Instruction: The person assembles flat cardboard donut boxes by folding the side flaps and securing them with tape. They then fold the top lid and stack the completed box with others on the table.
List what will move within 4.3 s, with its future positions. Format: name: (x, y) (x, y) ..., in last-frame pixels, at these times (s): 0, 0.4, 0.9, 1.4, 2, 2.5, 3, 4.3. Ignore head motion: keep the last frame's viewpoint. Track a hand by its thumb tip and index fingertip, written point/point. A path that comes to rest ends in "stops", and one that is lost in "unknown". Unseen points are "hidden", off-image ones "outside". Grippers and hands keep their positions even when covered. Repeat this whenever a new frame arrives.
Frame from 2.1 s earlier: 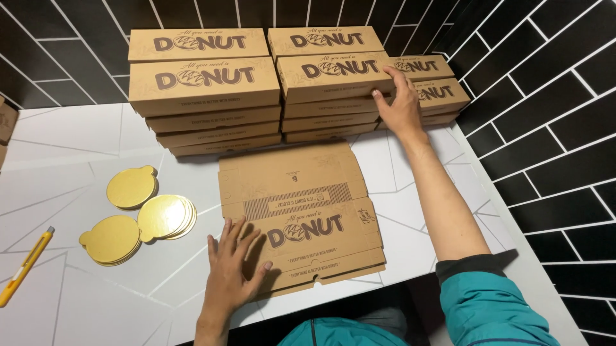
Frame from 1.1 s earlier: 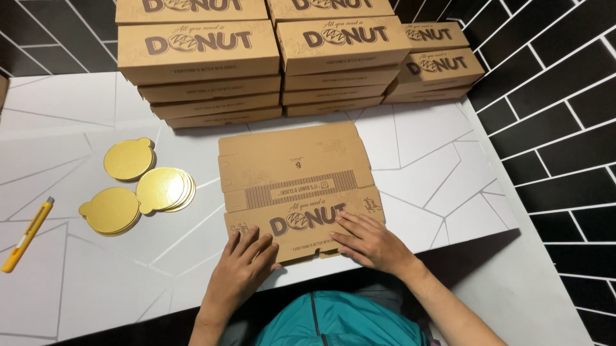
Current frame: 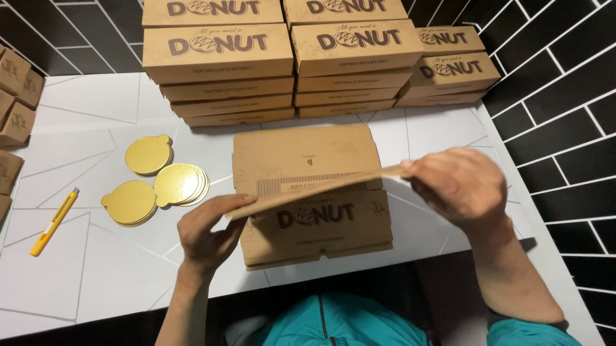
flat brown cardboard donut box blank: (316, 189) (311, 168) (314, 182) (315, 185) (313, 195) (312, 196) (311, 191) (307, 193)
left hand: (253, 208)/(253, 202) (247, 151)/(245, 145) (250, 163)/(233, 139) (274, 152)/(279, 118) (282, 155)/(282, 147) (292, 161)/(295, 140) (268, 160)/(261, 139) (289, 157)/(291, 135)
right hand: (412, 178)/(411, 174) (349, 102)/(349, 94) (328, 134)/(322, 118) (323, 133)/(319, 120) (325, 145)/(319, 139) (293, 156)/(293, 138) (340, 151)/(349, 132) (311, 156)/(306, 137)

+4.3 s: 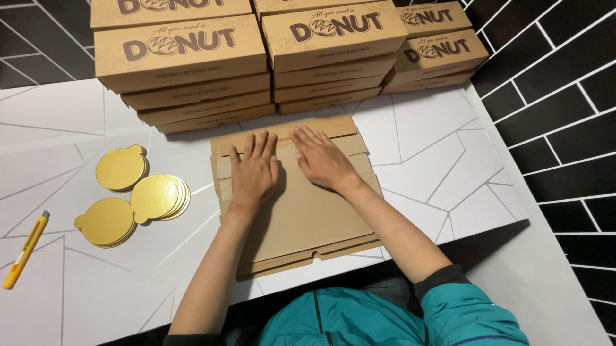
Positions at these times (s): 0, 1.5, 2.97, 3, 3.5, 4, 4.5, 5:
flat brown cardboard donut box blank: (296, 195) (303, 193) (300, 204) (299, 204) (299, 209) (300, 202) stops
left hand: (273, 160)/(274, 135) (250, 193)/(242, 163) (310, 223)/(289, 230) (311, 226)/(289, 233) (295, 208)/(291, 202) (293, 197)/(293, 168) (247, 204)/(233, 180) (287, 198)/(289, 170)
right hand: (297, 157)/(290, 136) (359, 150)/(363, 120) (318, 211)/(306, 181) (319, 213)/(307, 183) (308, 221)/(308, 189) (305, 196)/(299, 167) (338, 189)/(340, 161) (301, 192)/(299, 163)

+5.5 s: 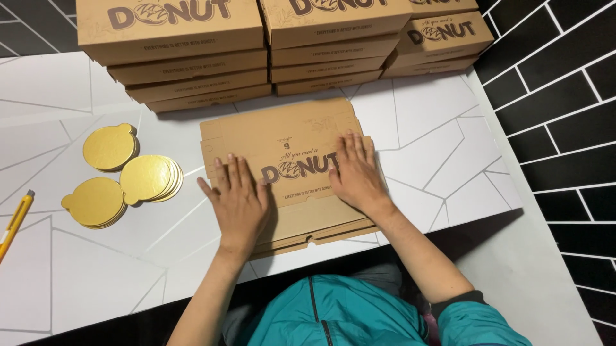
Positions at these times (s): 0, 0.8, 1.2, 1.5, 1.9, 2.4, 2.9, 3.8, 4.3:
flat brown cardboard donut box blank: (298, 187) (298, 188) (297, 185) (300, 189) (299, 188) (294, 170) (293, 170) (290, 165) (290, 160)
left hand: (261, 180)/(244, 158) (249, 184)/(225, 162) (290, 190)/(266, 154) (268, 214)/(230, 157) (221, 185)/(214, 143) (219, 157)/(199, 129) (290, 249)/(292, 222) (277, 230)/(284, 222) (270, 215)/(279, 192)
right hand: (330, 168)/(338, 139) (337, 166)/(346, 140) (312, 178)/(315, 145) (345, 200)/(346, 139) (350, 162)/(353, 122) (335, 124)/(348, 89) (333, 236)/(326, 209) (337, 218)/(329, 210) (322, 201)/(317, 180)

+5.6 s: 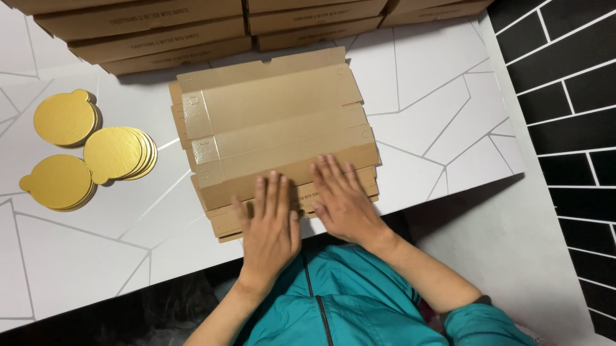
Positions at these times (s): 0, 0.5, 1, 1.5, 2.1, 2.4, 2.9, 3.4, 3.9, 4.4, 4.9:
flat brown cardboard donut box blank: (276, 130) (275, 128) (274, 126) (275, 126) (275, 137) (281, 147) (277, 144) (274, 128) (269, 124) stops
left hand: (294, 214)/(286, 178) (227, 228)/(215, 195) (287, 207)/(282, 174) (232, 216)/(211, 190) (234, 227)/(227, 200) (226, 213)/(230, 192) (228, 213)/(237, 188) (226, 165)/(206, 162) (238, 170)/(238, 153) (277, 195)/(267, 158) (242, 197)/(238, 168)
right hand: (312, 203)/(311, 165) (357, 189)/(355, 159) (307, 199)/(297, 167) (364, 177)/(368, 151) (382, 171)/(383, 166) (380, 177)/(387, 172) (370, 171)/(356, 155) (355, 125)/(361, 119) (330, 138)/(315, 126) (283, 192)/(267, 158) (316, 182)/(309, 149)

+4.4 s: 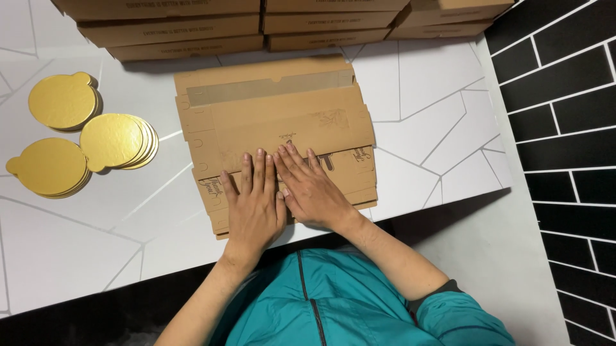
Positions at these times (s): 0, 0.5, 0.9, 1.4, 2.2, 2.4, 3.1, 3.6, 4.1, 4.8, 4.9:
flat brown cardboard donut box blank: (277, 125) (278, 122) (280, 122) (276, 121) (277, 121) (275, 121) (279, 127) (286, 156) (286, 160) (281, 159) (280, 160)
left hand: (279, 195)/(272, 157) (244, 194)/(242, 165) (258, 184)/(235, 165) (252, 189)/(249, 156) (266, 187)/(262, 154) (232, 193)/(224, 161) (209, 175)/(189, 156) (193, 203)/(207, 197) (219, 192)/(219, 182) (341, 111)/(330, 89) (339, 112)/(329, 88)
right hand: (285, 192)/(272, 157) (319, 184)/(314, 151) (340, 170)/(347, 143) (322, 173)/(315, 142) (313, 172)/(310, 141) (344, 165)/(343, 138) (362, 139)/(373, 117) (385, 157)/(368, 158) (364, 166)/(360, 156) (346, 87)/(345, 79) (348, 85)/(348, 73)

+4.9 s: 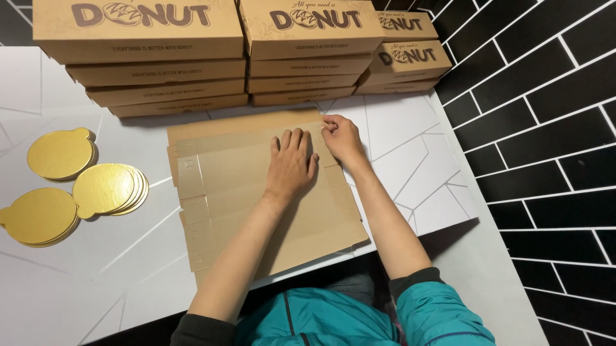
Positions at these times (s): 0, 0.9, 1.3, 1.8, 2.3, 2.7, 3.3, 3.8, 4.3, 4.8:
left hand: (317, 155)/(307, 135) (305, 155)/(300, 130) (308, 155)/(299, 129) (309, 149)/(300, 130) (305, 155)/(300, 129) (304, 155)/(310, 132) (307, 156)/(302, 143) stops
right hand: (323, 132)/(323, 122) (320, 137)/(304, 122) (313, 153)/(308, 134) (309, 145)/(307, 126) (338, 151)/(342, 134) (339, 155)/(335, 143) (322, 153)/(316, 139) (316, 151)/(312, 139) (314, 168)/(312, 151) (335, 180)/(333, 160)

